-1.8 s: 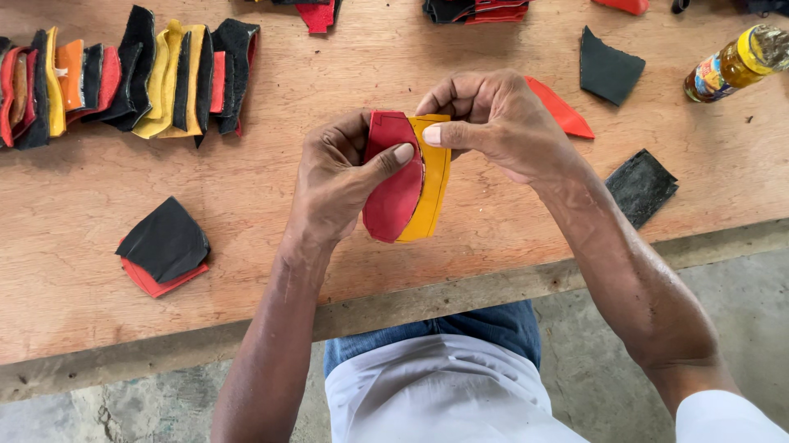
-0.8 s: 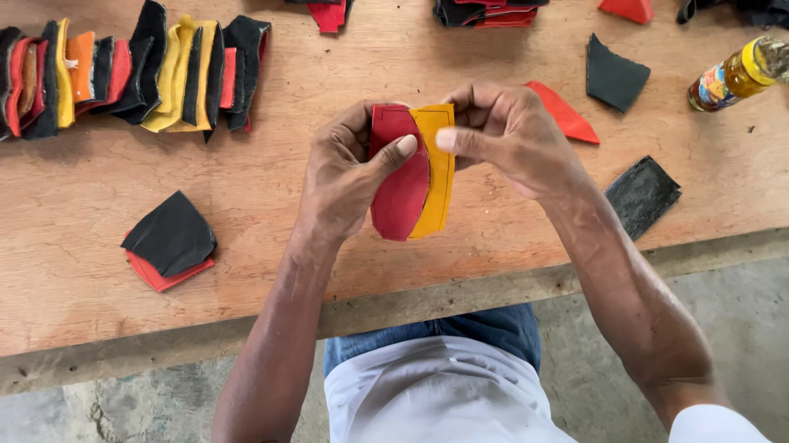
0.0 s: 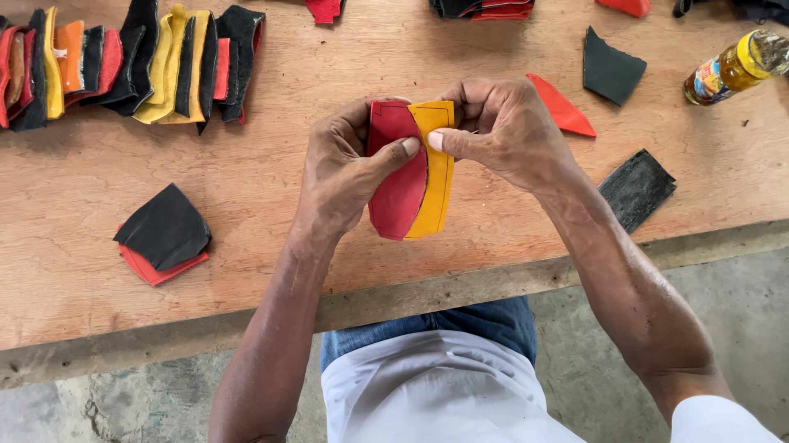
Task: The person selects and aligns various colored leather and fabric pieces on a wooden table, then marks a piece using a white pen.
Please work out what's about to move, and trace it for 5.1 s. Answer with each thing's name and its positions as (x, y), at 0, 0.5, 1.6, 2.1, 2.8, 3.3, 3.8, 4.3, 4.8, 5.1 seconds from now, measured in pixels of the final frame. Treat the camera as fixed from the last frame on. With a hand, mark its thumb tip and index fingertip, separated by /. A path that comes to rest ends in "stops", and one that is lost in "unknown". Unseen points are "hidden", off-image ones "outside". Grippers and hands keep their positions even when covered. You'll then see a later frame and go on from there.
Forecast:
red and yellow joined leather piece: (411, 169) (410, 168) (410, 164) (412, 153) (411, 152) (413, 150) (413, 141) stops
right hand: (433, 140)/(432, 119) (439, 137)/(427, 116) (431, 146)/(431, 123) (443, 145)/(435, 126) (441, 148)/(435, 129) (442, 150)/(431, 129) (443, 150)/(433, 126) (443, 152)/(432, 129) (441, 157)/(442, 146) (440, 155)/(440, 143)

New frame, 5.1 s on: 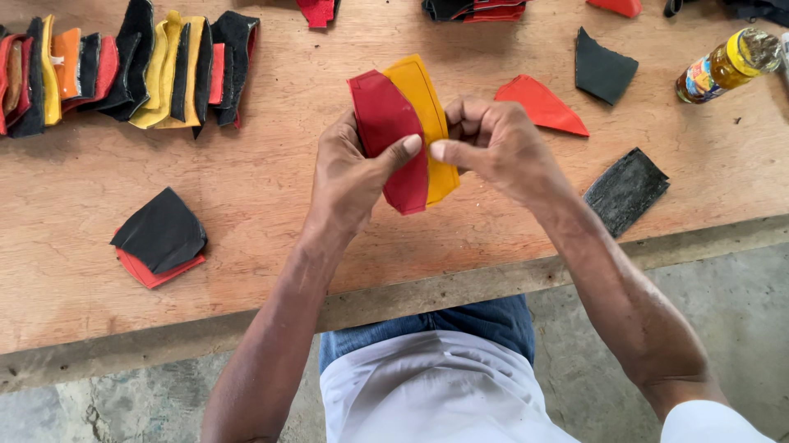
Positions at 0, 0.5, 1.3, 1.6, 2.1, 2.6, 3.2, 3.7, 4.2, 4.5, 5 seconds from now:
red and yellow joined leather piece: (404, 133) (408, 127) (418, 127) (412, 126) (412, 125) (405, 115) (399, 118) (429, 95) (426, 99) (422, 127) (426, 135)
left hand: (418, 145)/(405, 113) (425, 158)/(401, 103) (431, 160)/(415, 106) (428, 159)/(409, 108) (425, 153)/(415, 121) (420, 158)/(405, 116) (422, 157)/(415, 129) (430, 164)/(417, 124) (425, 158)/(426, 132) (431, 154)/(429, 139) (433, 147)/(436, 129)
right hand: (434, 150)/(434, 138) (443, 155)/(435, 132) (449, 154)/(434, 137) (444, 155)/(436, 136) (444, 152)/(445, 134) (444, 154)/(437, 125) (430, 153)/(426, 126) (444, 163)/(436, 147) (443, 160)/(439, 142) (442, 149)/(441, 150) (445, 138)/(455, 142)

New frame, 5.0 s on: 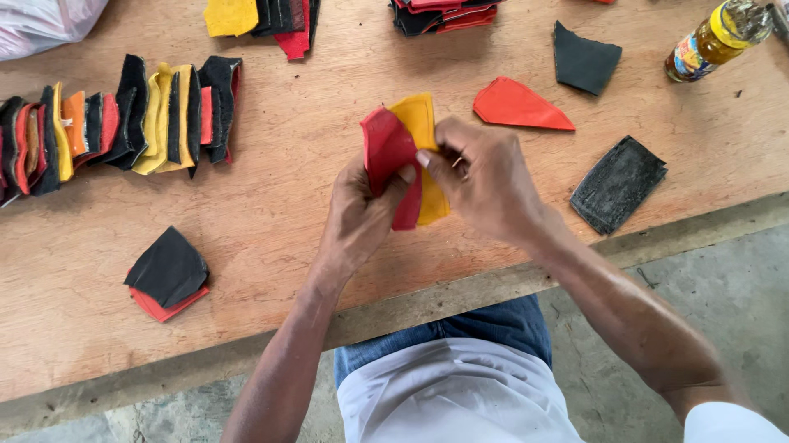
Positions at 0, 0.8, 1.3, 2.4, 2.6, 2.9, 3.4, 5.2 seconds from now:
red and yellow joined leather piece: (404, 158) (402, 196) (399, 209) (401, 173) (397, 184) (392, 217) (398, 209) (449, 159)
left hand: (410, 169)/(412, 151) (394, 156)/(397, 152) (399, 162)/(405, 157) (385, 143)/(386, 137) (420, 184)/(409, 155) (390, 156)/(379, 135) (379, 146)/(367, 119) (388, 198)/(389, 181)
right hand: (423, 158)/(434, 160) (410, 151)/(406, 141) (409, 155)/(413, 147) (421, 218)/(417, 199) (412, 223)/(414, 225) (413, 251)/(417, 254) (417, 238)/(420, 243) (494, 137)/(485, 130)

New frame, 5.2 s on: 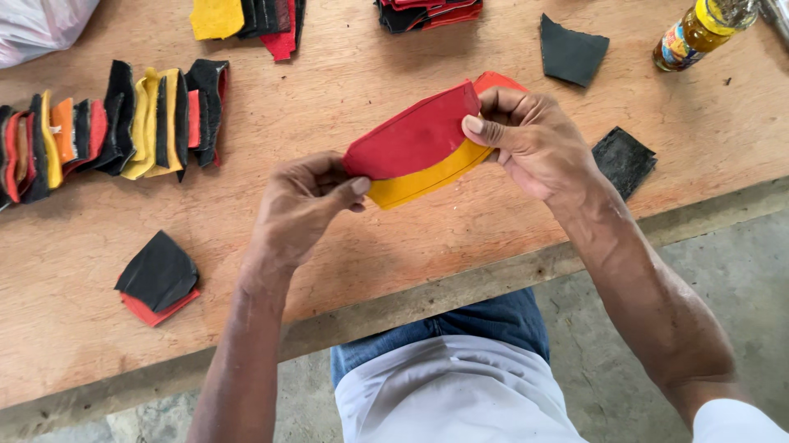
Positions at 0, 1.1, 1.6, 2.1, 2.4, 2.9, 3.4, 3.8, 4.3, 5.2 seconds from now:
red and yellow joined leather piece: (419, 145) outside outside outside outside hidden hidden hidden hidden hidden
black scalloped leather piece: (208, 111) (208, 111) (208, 111) (201, 88) (244, 110) (329, 223) (364, 241) (378, 191) (369, 191) (381, 192)
red triangular leather piece: hidden hidden hidden hidden hidden (359, 192) (380, 210) (416, 190) (439, 181) (431, 177)
left hand: (368, 188)/(369, 171) outside (225, 81)/(218, 55) (216, 121)/(194, 96) (210, 122)/(187, 102) (184, 95)/(163, 73) (354, 248)/(347, 222) (355, 234)/(351, 220) (396, 276)/(392, 231) (392, 288)/(388, 246)
right hand: (472, 122)/(463, 115) outside unknown

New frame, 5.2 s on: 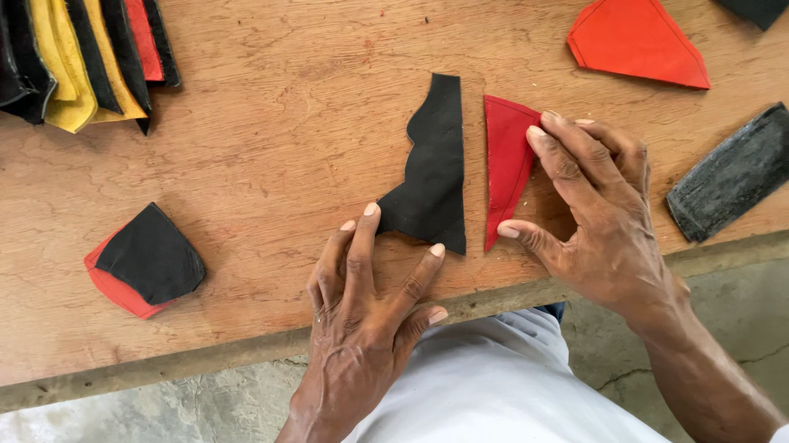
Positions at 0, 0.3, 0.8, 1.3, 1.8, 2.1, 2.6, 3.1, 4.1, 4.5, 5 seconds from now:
black scalloped leather piece: (433, 175) (415, 166) (410, 169) (406, 173) (432, 201) (475, 242) (504, 265) (500, 253) (488, 224) (507, 227) (533, 230)
red triangular leather piece: (508, 160) (477, 141) (467, 136) (457, 131) (482, 130) (575, 159) (595, 209) (594, 204) (601, 297) (613, 292) (622, 294)
left hand: (442, 315)/(440, 260) (457, 316)/(443, 243) (479, 319)/(455, 233) (456, 283)/(442, 224) (430, 135)/(378, 101) (469, 156)/(479, 130) (472, 179)/(516, 150) (456, 158)/(506, 146) (448, 146)/(477, 119) (478, 160)/(473, 138) (477, 245)/(526, 127)
right hand: (497, 237)/(532, 137) (487, 222)/(503, 101) (482, 201)/(479, 88) (481, 196)/(465, 81) (476, 126)/(502, 63) (574, 120)/(584, 74) (636, 180)/(614, 129) (638, 175)/(613, 128) (563, 243)/(552, 227) (581, 228)/(570, 214) (608, 236)/(599, 231)

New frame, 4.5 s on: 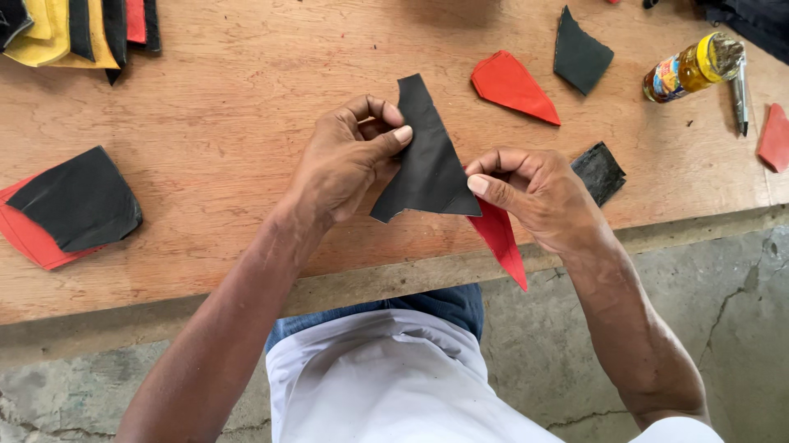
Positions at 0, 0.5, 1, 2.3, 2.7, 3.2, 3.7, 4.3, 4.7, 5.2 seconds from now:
black scalloped leather piece: (428, 160) (445, 148) (449, 167) (364, 172) (369, 183) (373, 189) (376, 187) stops
red triangular leather piece: (498, 234) (504, 233) (507, 247) (438, 261) (449, 271) (447, 187) (428, 149) (420, 150) stops
left hand: (406, 130)/(402, 118) (405, 185)/(439, 102) (404, 177)/(438, 126) (316, 196)/(330, 127) (333, 193)/(315, 132) (345, 205)/(359, 140) (345, 208)/(346, 115) (339, 207)/(338, 107) (341, 207)/(339, 108) (345, 201)/(349, 111)
right hand: (475, 183)/(468, 179) (492, 186)/(487, 189) (486, 208)/(481, 196) (411, 221)/(405, 209) (416, 230)/(410, 221) (459, 170)/(453, 131) (456, 125)/(446, 81) (450, 123)/(437, 82) (451, 123)/(435, 84) (447, 124)/(430, 85)

